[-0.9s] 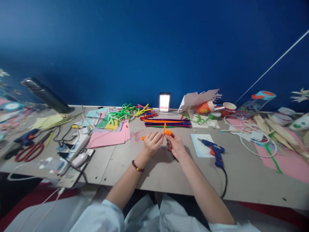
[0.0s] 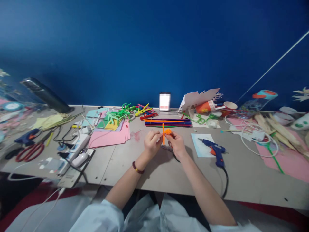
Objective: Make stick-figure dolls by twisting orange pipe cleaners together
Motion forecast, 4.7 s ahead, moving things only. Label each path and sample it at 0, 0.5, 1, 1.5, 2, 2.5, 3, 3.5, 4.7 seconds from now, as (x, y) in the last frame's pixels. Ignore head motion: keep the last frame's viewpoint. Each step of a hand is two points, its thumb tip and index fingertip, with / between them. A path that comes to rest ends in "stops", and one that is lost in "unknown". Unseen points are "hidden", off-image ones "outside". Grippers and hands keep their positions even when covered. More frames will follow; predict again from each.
left hand: (161, 136)/(164, 136) (162, 138)/(165, 138) (161, 131)/(159, 133) (163, 133)/(163, 133) (164, 133)/(163, 134) (168, 135)/(167, 134) (165, 134)/(164, 134) (164, 133)/(163, 134) (162, 132)/(163, 134)
right hand: (165, 135)/(166, 135) (165, 135)/(165, 134) (172, 131)/(169, 127) (167, 134)/(165, 134) (167, 134)/(165, 133) (169, 132)/(168, 132) stops

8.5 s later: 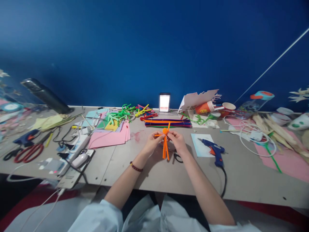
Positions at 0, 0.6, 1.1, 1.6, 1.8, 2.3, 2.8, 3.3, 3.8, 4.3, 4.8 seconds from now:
right hand: (167, 133)/(168, 135) (167, 134)/(165, 131) (168, 134)/(165, 134) (168, 132)/(167, 136) (167, 133)/(165, 135) (166, 136)/(161, 133) (169, 131)/(169, 137) (167, 134)/(165, 132) stops

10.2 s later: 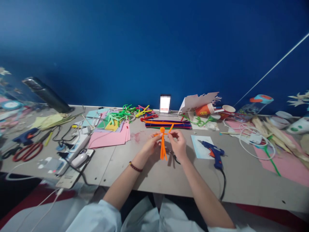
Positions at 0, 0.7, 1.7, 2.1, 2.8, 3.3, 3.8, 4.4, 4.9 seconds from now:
right hand: (169, 134)/(170, 134) (168, 135)/(165, 135) (167, 137)/(163, 132) (168, 136)/(166, 137) (169, 134)/(172, 136) (169, 135)/(164, 133) (168, 135)/(165, 136) (166, 136)/(166, 136) (168, 135)/(167, 132)

